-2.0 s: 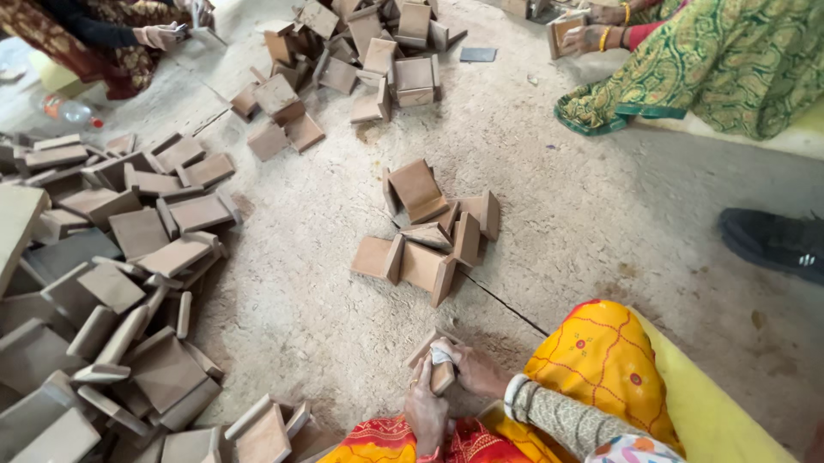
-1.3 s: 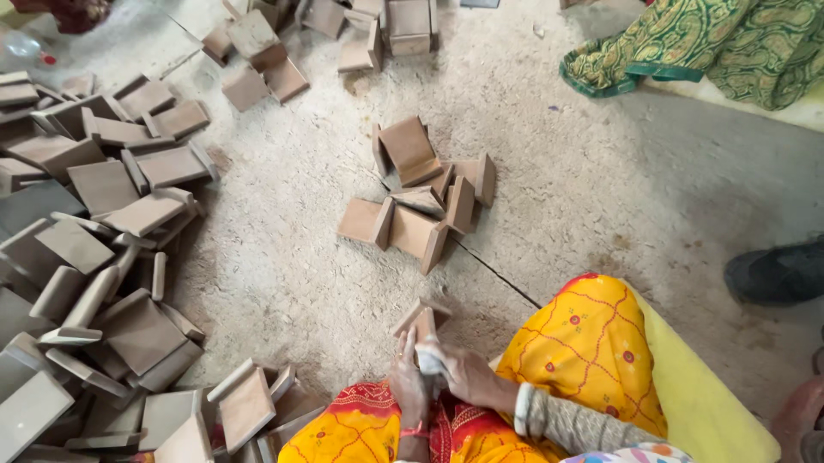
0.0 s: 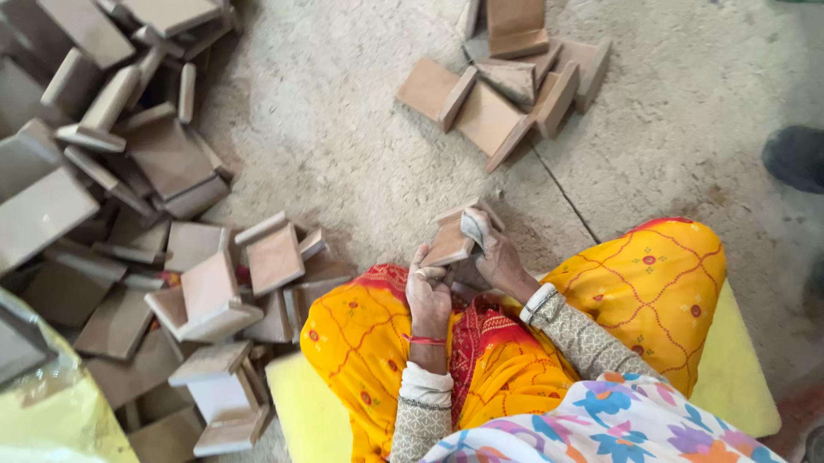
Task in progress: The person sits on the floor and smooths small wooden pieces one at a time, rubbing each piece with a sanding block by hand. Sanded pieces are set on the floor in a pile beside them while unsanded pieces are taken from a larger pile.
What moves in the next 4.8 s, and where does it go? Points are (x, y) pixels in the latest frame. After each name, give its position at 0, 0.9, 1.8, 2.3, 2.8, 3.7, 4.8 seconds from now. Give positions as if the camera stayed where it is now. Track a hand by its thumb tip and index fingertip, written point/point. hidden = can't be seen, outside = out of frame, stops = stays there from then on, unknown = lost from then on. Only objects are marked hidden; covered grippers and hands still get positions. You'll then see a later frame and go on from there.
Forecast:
wooden stand piece: (452, 238) (458, 227) (460, 230) (455, 228) (458, 224) (436, 243) (480, 244)
grey sanding pad: (474, 228) (471, 222) (478, 221) (466, 238) (469, 254) (473, 239) (515, 195)
left hand: (433, 265)/(426, 243) (468, 254)/(465, 227) (461, 256)/(459, 228) (455, 261)/(451, 239) (459, 247)/(454, 225) (468, 250)/(459, 229) (461, 224)/(456, 200)
right hand: (480, 243)/(470, 207) (472, 241)/(460, 213) (474, 242)/(462, 209) (465, 251)/(450, 223) (467, 258)/(461, 218) (485, 242)/(480, 208) (521, 209)/(524, 205)

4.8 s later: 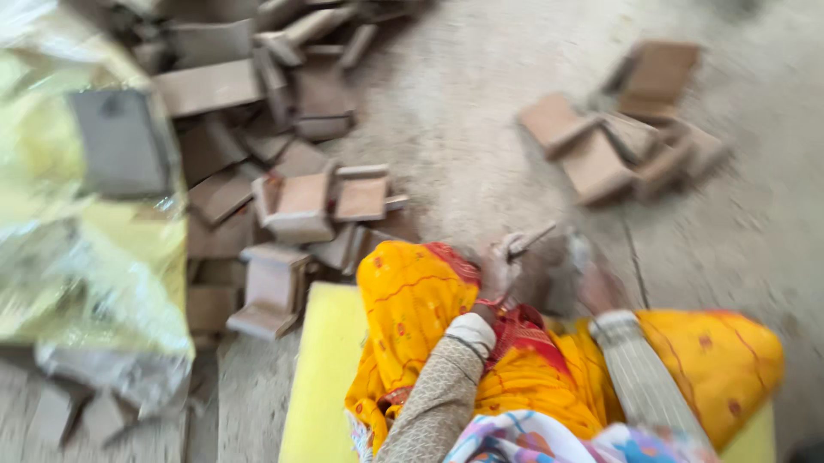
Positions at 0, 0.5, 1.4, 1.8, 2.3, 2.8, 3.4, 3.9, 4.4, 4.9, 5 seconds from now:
wooden stand piece: (538, 264) (358, 191) (264, 263) stops
wooden stand piece: (596, 167) (596, 167) (596, 167) (596, 167) (580, 184) (511, 229) (514, 234) (517, 236) (516, 232) (512, 233) (509, 238)
grey sanding pad: (578, 251) (583, 250) (605, 246) (696, 246) (638, 228) (580, 250) (558, 226) (516, 232) (516, 225) (526, 223) (527, 219)
left hand: (519, 250)/(525, 228) (326, 195)/(339, 177) (376, 216)/(388, 206) (526, 228)/(521, 219) (529, 221)/(541, 214) (474, 227)/(469, 209) (494, 222)/(477, 214) (492, 232)/(484, 230) (493, 226)/(484, 223) (498, 232)/(490, 220) (486, 285)/(480, 270)
right hand: (579, 266)/(583, 264) (563, 246)/(570, 251) (595, 252)/(602, 246) (676, 246)/(686, 235) (636, 235)/(639, 230) (583, 254)/(584, 241) (557, 240)/(565, 217) (495, 272)/(502, 239) (498, 261)/(503, 229) (497, 265)/(513, 225) (507, 252)/(514, 221)

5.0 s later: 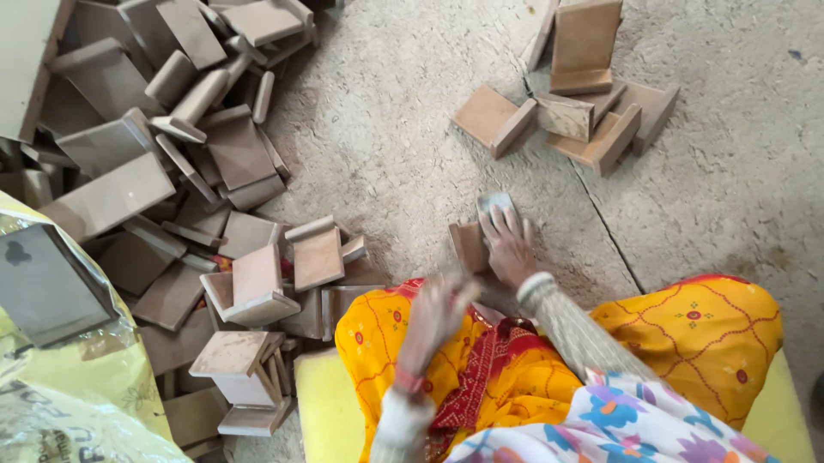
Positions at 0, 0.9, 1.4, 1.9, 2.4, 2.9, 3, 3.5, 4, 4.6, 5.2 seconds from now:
wooden stand piece: (482, 246) (478, 275) (473, 268) (494, 239) stops
grey sanding pad: (497, 211) (508, 255) (487, 250) (500, 251) (501, 260) (510, 259) (514, 234) (522, 227) (524, 227) (505, 211) (494, 215)
left hand: (473, 299)/(464, 284) (474, 459)/(492, 448) (485, 339)/(501, 317) (484, 246)/(456, 230) (477, 250)/(460, 241) (477, 247)/(462, 241) (476, 248)/(462, 243) (477, 240)/(464, 231) (477, 237)/(465, 231) (472, 231)/(464, 232) (469, 229)/(466, 231)
right hand: (487, 250)/(485, 217) (476, 290)/(483, 257) (473, 290)/(463, 264) (490, 290)/(485, 253) (480, 310)/(486, 264) (497, 300)/(493, 258) (515, 270)/(502, 232) (515, 261)/(506, 225) (518, 264)/(510, 225) (500, 234)/(488, 209) (489, 246)/(474, 214)

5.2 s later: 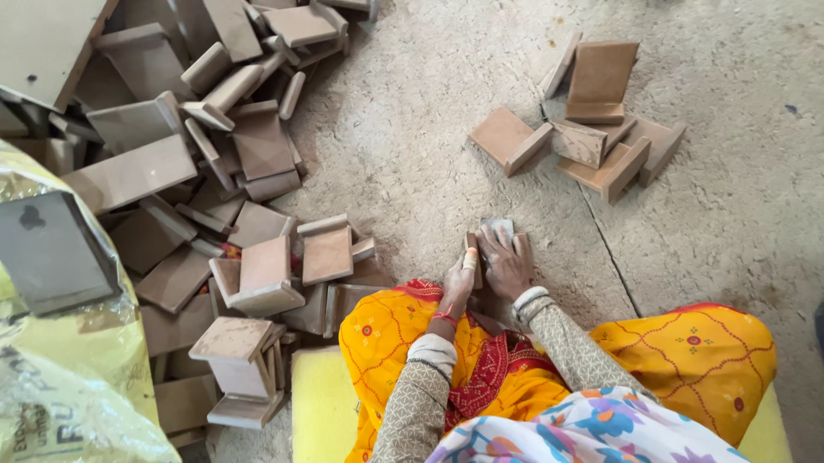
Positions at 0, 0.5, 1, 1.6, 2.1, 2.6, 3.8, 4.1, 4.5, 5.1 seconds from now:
wooden stand piece: (494, 256) (493, 254) (492, 259) (493, 259) (480, 250) (457, 270) (493, 284) (517, 281) (510, 281) (510, 273)
grey sanding pad: (498, 233) (495, 232) (519, 229) (523, 242) (488, 292) (488, 280) (513, 268) (532, 254) (526, 249) (532, 247)
left hand: (473, 245)/(468, 247) (471, 243)/(469, 246) (468, 246)/(472, 245) (464, 238)/(474, 243) (517, 244)/(508, 205) (466, 274)/(453, 253) (491, 275)/(499, 255) (510, 290)/(521, 267) (503, 290)/(511, 263) (502, 282)/(506, 258)
right hand: (490, 263)/(478, 230) (484, 257)/(476, 228) (507, 260)/(499, 224) (511, 281)/(507, 244) (496, 296)/(498, 279) (485, 282)/(481, 276) (514, 286)/(516, 256) (527, 269)/(521, 242) (532, 270)/(526, 235) (520, 265)/(526, 228)

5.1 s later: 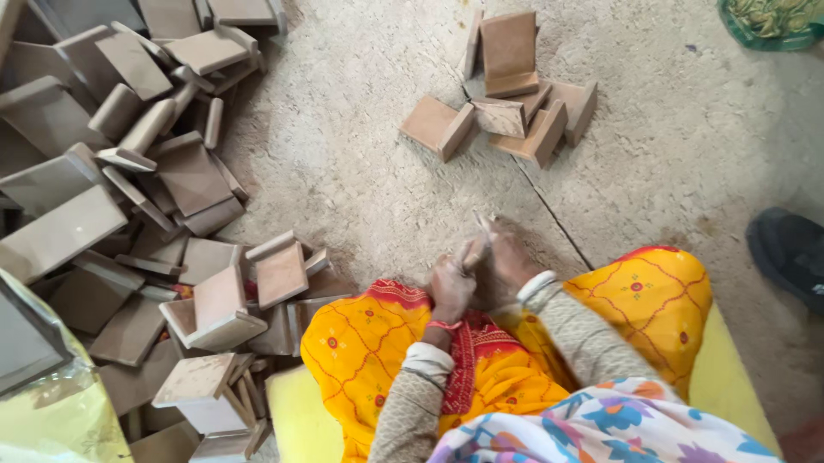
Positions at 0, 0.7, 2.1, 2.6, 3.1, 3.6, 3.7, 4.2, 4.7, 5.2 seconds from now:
grey sanding pad: (487, 225) (480, 256) (487, 242) (497, 230) (506, 220) (486, 228) (498, 224) (495, 220) (483, 218) (502, 237)
left hand: (468, 265)/(467, 241) (473, 264)/(478, 251) (475, 270)/(477, 243) (472, 266)/(475, 240) (505, 280)/(454, 228) (487, 284)/(445, 239) (496, 291)/(454, 244) (485, 273)/(448, 232) (475, 267)/(433, 229) (479, 264)/(436, 227)
right hand: (479, 245)/(477, 208) (485, 275)/(479, 243) (496, 258)/(491, 228) (501, 238)/(490, 208) (510, 238)/(497, 207) (483, 252)/(471, 240) (496, 241)/(487, 225) (490, 252)/(468, 224) (475, 256)/(456, 227) (509, 250)/(509, 210)

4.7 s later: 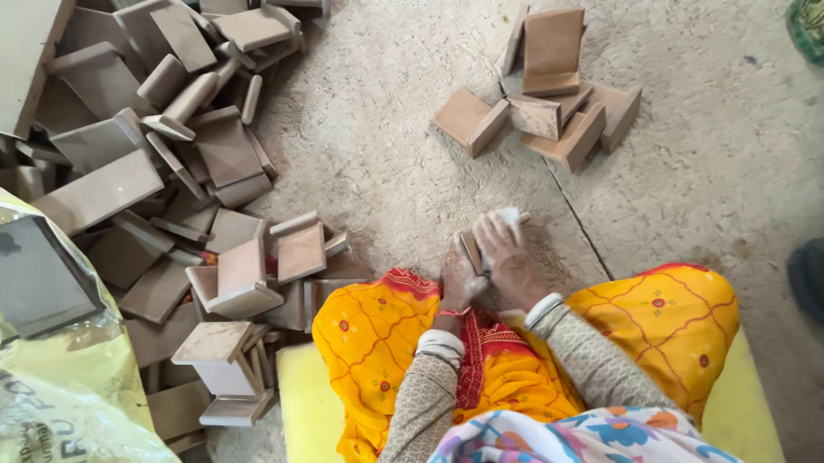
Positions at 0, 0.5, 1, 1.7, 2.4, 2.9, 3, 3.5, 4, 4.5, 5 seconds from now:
wooden stand piece: (482, 247) (496, 241) (497, 244) (495, 243) (497, 245) (499, 244) (495, 245) (509, 238) (502, 236) stops
grey sanding pad: (506, 219) (524, 239) (538, 216) (499, 233) (525, 220) (522, 231) (514, 234) (483, 249) (483, 258) (485, 265) (473, 264)
left hand: (492, 267)/(454, 224) (497, 265)/(458, 223) (501, 269)/(460, 224) (506, 263)/(470, 218) (499, 266)/(462, 222) (502, 269)/(465, 224) (504, 267)/(465, 229) (496, 248)/(485, 225) (496, 241)/(497, 229) (500, 250)/(486, 225) (470, 239)/(473, 216)
right hand: (494, 256)/(478, 224) (529, 253)/(534, 212) (528, 241)/(522, 208) (504, 260)/(494, 227) (521, 246)/(510, 214) (513, 241)/(508, 235) (496, 246)/(490, 237) (486, 272)/(475, 241) (468, 278)/(471, 244) (468, 288)/(473, 253) (456, 283)/(460, 249)

